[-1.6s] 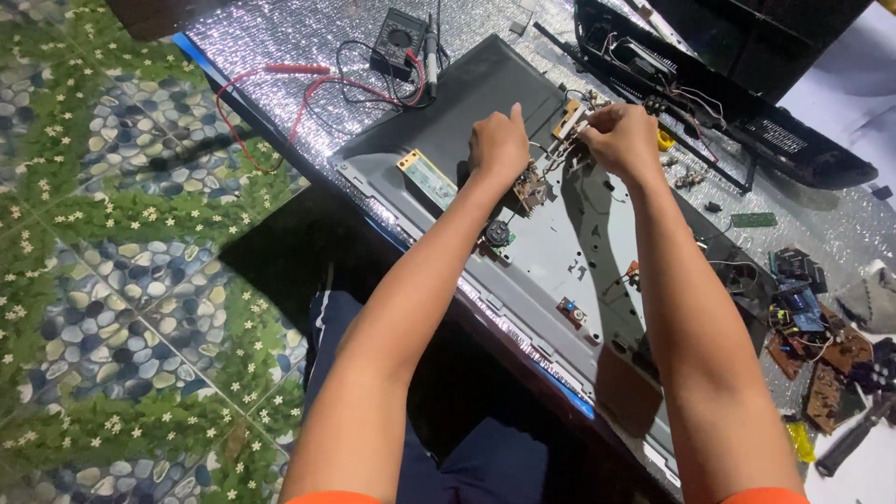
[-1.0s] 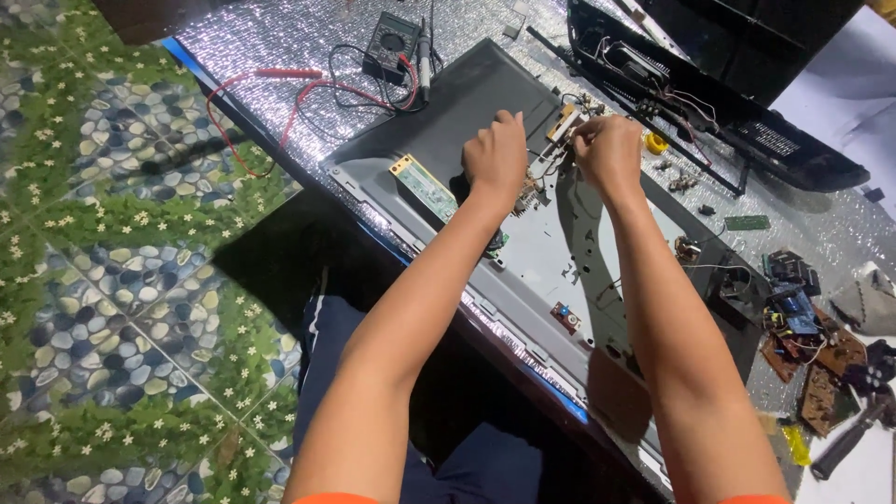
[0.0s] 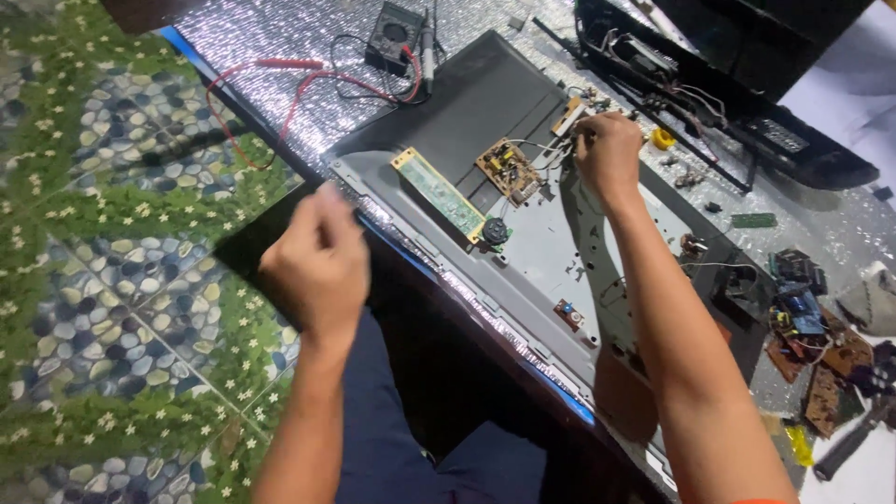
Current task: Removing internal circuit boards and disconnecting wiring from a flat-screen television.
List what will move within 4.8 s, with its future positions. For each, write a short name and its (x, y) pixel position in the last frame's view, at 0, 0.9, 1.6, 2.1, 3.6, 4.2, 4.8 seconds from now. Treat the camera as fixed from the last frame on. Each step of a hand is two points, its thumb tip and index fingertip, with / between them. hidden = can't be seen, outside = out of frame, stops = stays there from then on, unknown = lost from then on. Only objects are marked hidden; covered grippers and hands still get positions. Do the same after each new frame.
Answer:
brown circuit board with yellow transformer: (508, 171) (508, 171) (512, 168) (526, 162) (522, 167) (524, 168) (532, 174)
small green board with round black part: (494, 232) (494, 232) (494, 232) (500, 217) (494, 199) stops
left hand: (327, 193)/(356, 213) (330, 360)/(316, 373) (327, 362)/(314, 365) stops
right hand: (581, 134)/(575, 133) (580, 139)/(569, 132) (531, 198)/(528, 180) (542, 191)/(545, 180) (524, 200)/(523, 192) (527, 196)/(549, 181) (542, 199)/(557, 185)

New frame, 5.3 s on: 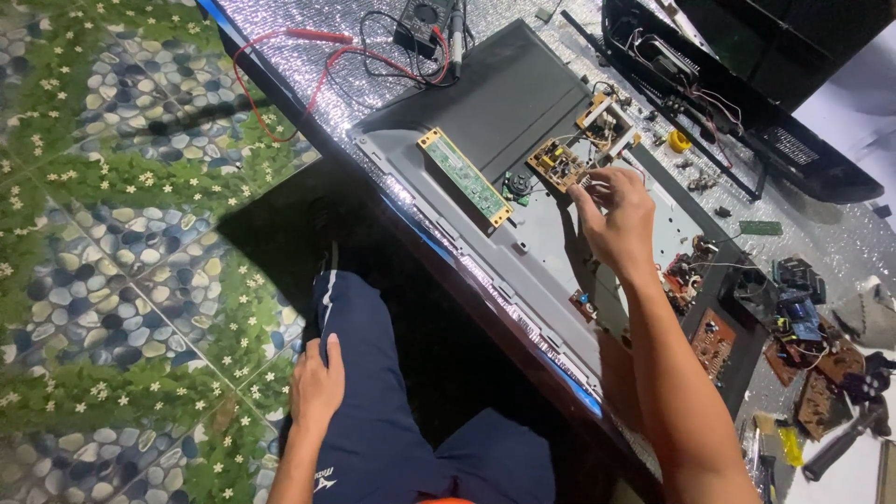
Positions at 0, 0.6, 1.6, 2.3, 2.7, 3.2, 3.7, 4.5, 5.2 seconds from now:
right hand: (574, 188)/(588, 176) (579, 188)/(594, 176) (665, 154)/(683, 127) (627, 145)/(630, 113) (626, 147)/(625, 113) (615, 138)/(619, 113) (628, 148)/(631, 114) (640, 145)/(641, 114) (605, 164)/(626, 114)

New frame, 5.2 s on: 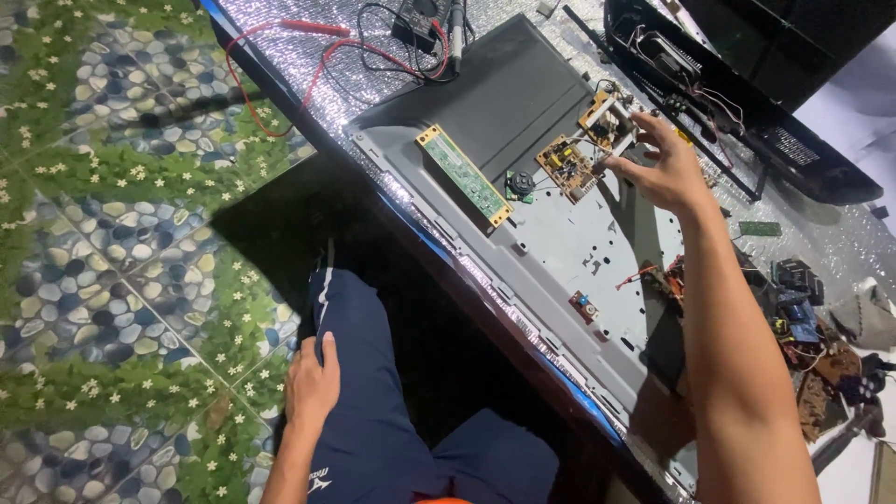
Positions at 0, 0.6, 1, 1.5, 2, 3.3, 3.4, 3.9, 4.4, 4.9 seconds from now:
right hand: (606, 165)/(628, 115) (606, 167)/(635, 115) (608, 172)/(639, 114) (613, 186)/(656, 138) (590, 200)/(600, 171) (596, 193)/(583, 160) (594, 191)/(580, 159) (611, 170)/(603, 150) (609, 155)/(630, 110) (609, 171)/(627, 112)

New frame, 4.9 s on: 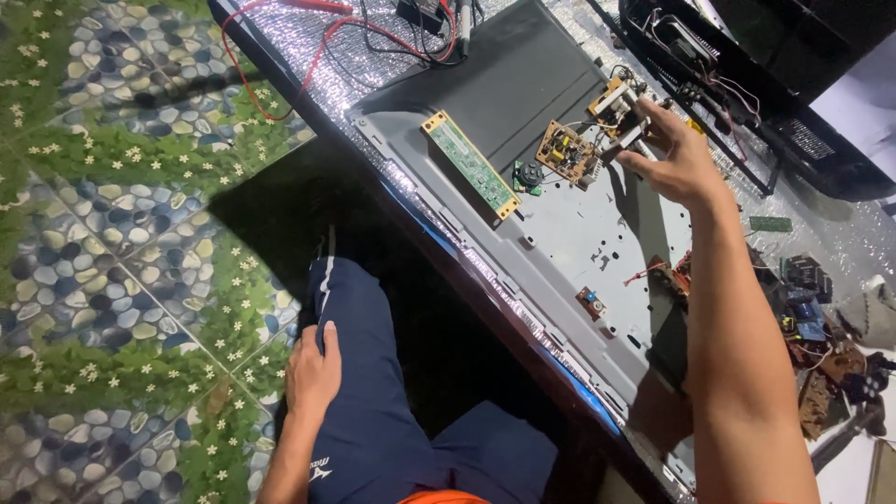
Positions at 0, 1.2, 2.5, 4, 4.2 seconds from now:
right hand: (620, 161)/(642, 99) (630, 157)/(641, 98) (590, 181)/(597, 145) (547, 189)/(540, 167) (531, 193)/(539, 165)

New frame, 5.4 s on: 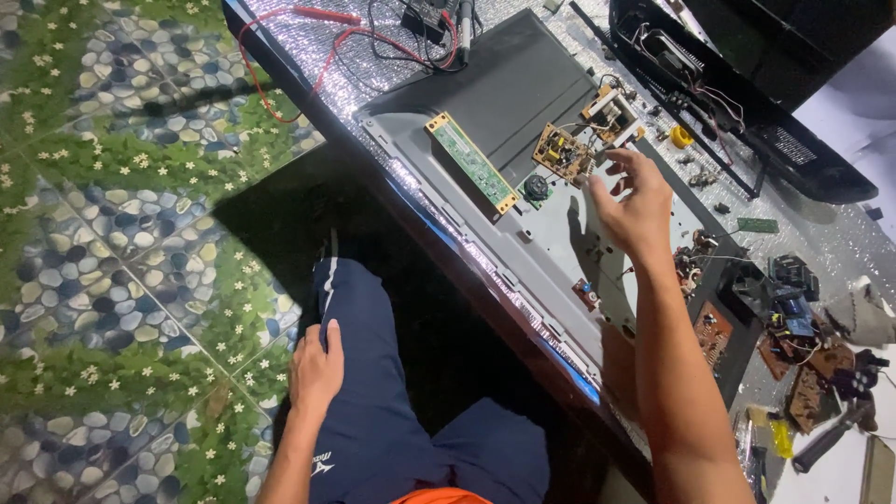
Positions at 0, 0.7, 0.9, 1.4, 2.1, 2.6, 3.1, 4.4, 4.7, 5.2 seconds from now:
brown circuit board with yellow transformer: (563, 154) (562, 153) (564, 153) (563, 151) (562, 149) (561, 144) (545, 143) (549, 146) stops
right hand: (595, 176)/(608, 153) (576, 180)/(595, 155) (584, 175)/(595, 151) (585, 171)/(592, 150) (581, 173)/(592, 152) (576, 167)/(589, 150) (556, 171)/(572, 155) (563, 173)/(579, 156) (569, 169)/(582, 152) (573, 166)/(584, 149)

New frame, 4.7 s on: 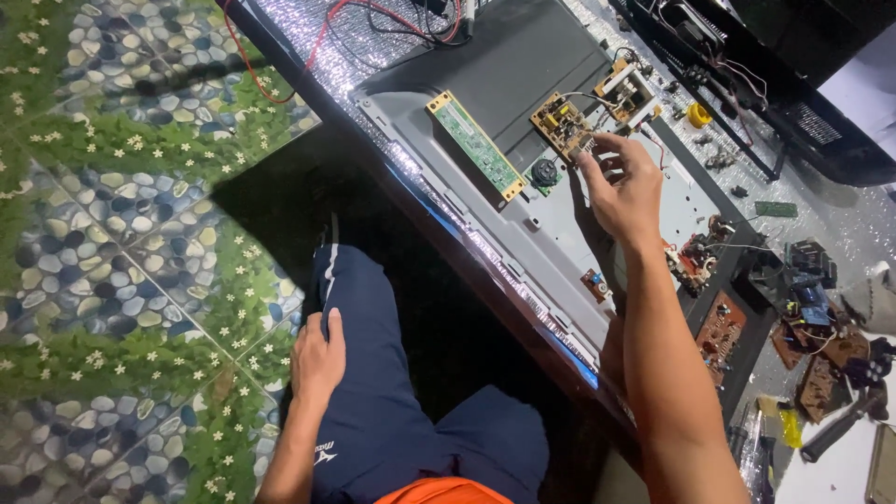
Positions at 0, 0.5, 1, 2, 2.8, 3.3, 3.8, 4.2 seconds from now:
right hand: (580, 154)/(595, 136) (585, 151)/(598, 133) (588, 158)/(602, 139) (663, 134)/(683, 108) (634, 145)/(651, 92) (634, 145)/(650, 91) (649, 143)/(631, 101) (646, 136)/(627, 105)

